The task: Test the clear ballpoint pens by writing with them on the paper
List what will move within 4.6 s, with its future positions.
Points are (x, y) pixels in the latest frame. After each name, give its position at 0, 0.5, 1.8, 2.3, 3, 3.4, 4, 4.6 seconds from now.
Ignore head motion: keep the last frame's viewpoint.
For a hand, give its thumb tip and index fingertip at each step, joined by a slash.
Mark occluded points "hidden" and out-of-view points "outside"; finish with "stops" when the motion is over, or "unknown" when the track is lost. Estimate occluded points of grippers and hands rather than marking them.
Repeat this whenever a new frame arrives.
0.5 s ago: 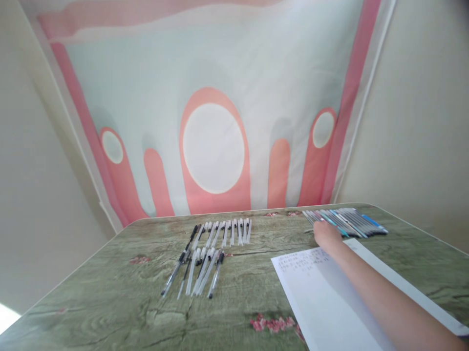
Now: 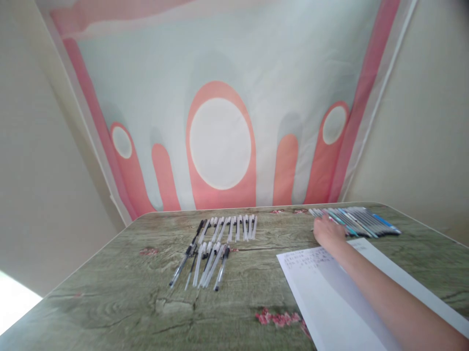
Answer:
clear ballpoint pen: (255, 227) (255, 227) (264, 228) (268, 223) (252, 217) (246, 218) (247, 215) (270, 224)
thin ink refill: hidden hidden hidden (271, 232) (282, 223) (273, 225) (271, 226) (280, 229)
right hand: (322, 224)/(319, 226) (295, 235)/(297, 233) (272, 231)/(268, 232) (271, 226)/(270, 231) (281, 218)/(277, 220) (275, 225)/(272, 228) (274, 227)/(271, 228) (286, 212)/(277, 218)

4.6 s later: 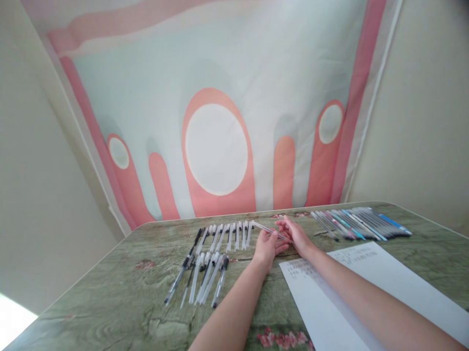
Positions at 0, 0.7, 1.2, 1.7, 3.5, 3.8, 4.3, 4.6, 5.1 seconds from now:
left hand: (279, 231)/(276, 232) (290, 236)/(289, 235) (285, 234)/(285, 233) (268, 228)/(268, 226) (274, 230)/(277, 227) (273, 230)/(275, 227) (270, 230)/(271, 229) (272, 231)/(273, 230) (277, 233)/(278, 232)
right hand: (286, 217)/(277, 224) (301, 217)/(288, 222) (299, 218)/(289, 220) (296, 214)/(286, 220) (272, 231)/(271, 234) (284, 242)/(283, 243) (293, 235)/(287, 232) (291, 239)/(284, 235) (291, 240)/(286, 236)

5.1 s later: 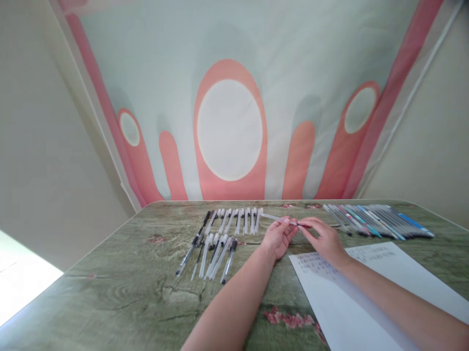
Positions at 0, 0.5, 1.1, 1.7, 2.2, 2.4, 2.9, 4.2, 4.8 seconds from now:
right hand: (303, 228)/(298, 224) (303, 229)/(299, 225) (303, 229)/(299, 226) (304, 227)/(302, 228) (302, 228)/(301, 230) (303, 228)/(304, 238) (305, 226)/(303, 236) (306, 225)/(303, 234) (304, 226)/(301, 229)

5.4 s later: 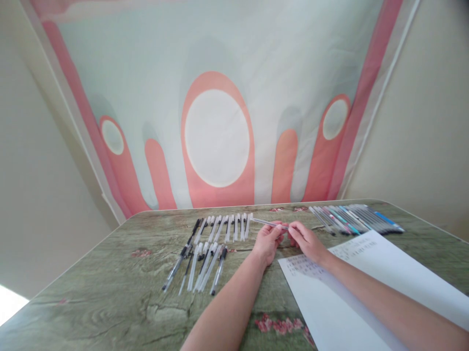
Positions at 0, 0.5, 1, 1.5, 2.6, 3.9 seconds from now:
clear ballpoint pen: (270, 224) (270, 224) (270, 224) (287, 227) (354, 232) (380, 234)
left hand: (282, 227)/(281, 224) (282, 227)/(282, 225) (284, 228)/(281, 225) (292, 231)/(296, 238) (313, 255)/(307, 266) (314, 254)/(305, 265)
right hand: (291, 230)/(289, 234) (292, 228)/(292, 241) (291, 228)/(292, 241) (291, 232)/(285, 218) (337, 228)/(340, 230) (360, 235)/(365, 243)

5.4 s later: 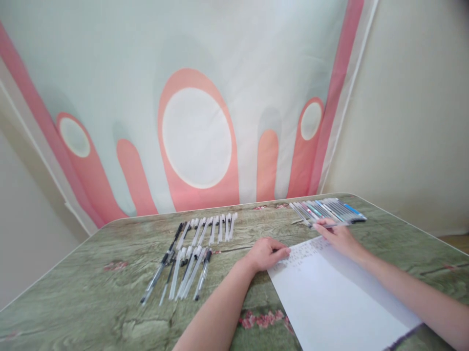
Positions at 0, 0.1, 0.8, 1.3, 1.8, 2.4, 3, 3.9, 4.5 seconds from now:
clear ballpoint pen: (328, 225) (310, 225) (240, 210) (262, 214) (286, 224) (278, 224) (276, 239) (274, 237) (266, 230)
clear pen cap: hidden hidden (236, 220) (257, 220) (275, 228) (261, 226) (255, 223) (257, 223) (254, 220)
left hand: (292, 252)/(283, 262) (292, 253)/(283, 263) (286, 257)/(283, 261) (287, 256)/(289, 257) (282, 245)/(283, 249) (268, 230)/(264, 222) (252, 220)/(251, 219) (257, 221)/(256, 220) (259, 222)/(252, 215)
right hand: (316, 227)/(315, 228) (303, 224)/(299, 224) (237, 220)/(235, 212) (255, 226)/(256, 216) (275, 233)/(276, 221) (272, 237)/(268, 224) (274, 242)/(265, 234) stops

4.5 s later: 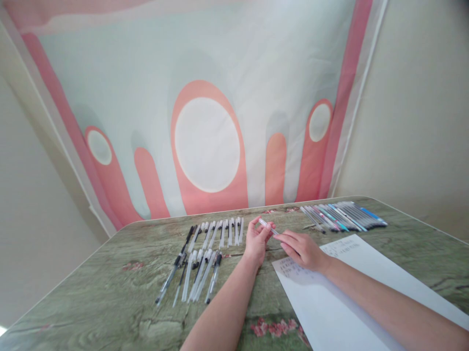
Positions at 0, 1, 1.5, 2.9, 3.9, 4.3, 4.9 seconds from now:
clear ballpoint pen: (277, 234) (277, 235) (269, 231) hidden (307, 217) stops
clear pen cap: (264, 223) (266, 224) (253, 223) hidden hidden hidden hidden
clear pen barrel: (241, 230) (241, 230) (241, 230) (241, 230) (253, 228) (263, 232) (262, 234)
left hand: (269, 226)/(262, 219) (275, 229)/(263, 219) (263, 224)/(250, 217) (277, 241)/(276, 236) (254, 235)/(256, 235) (258, 237)/(262, 237) (256, 237)/(258, 233)

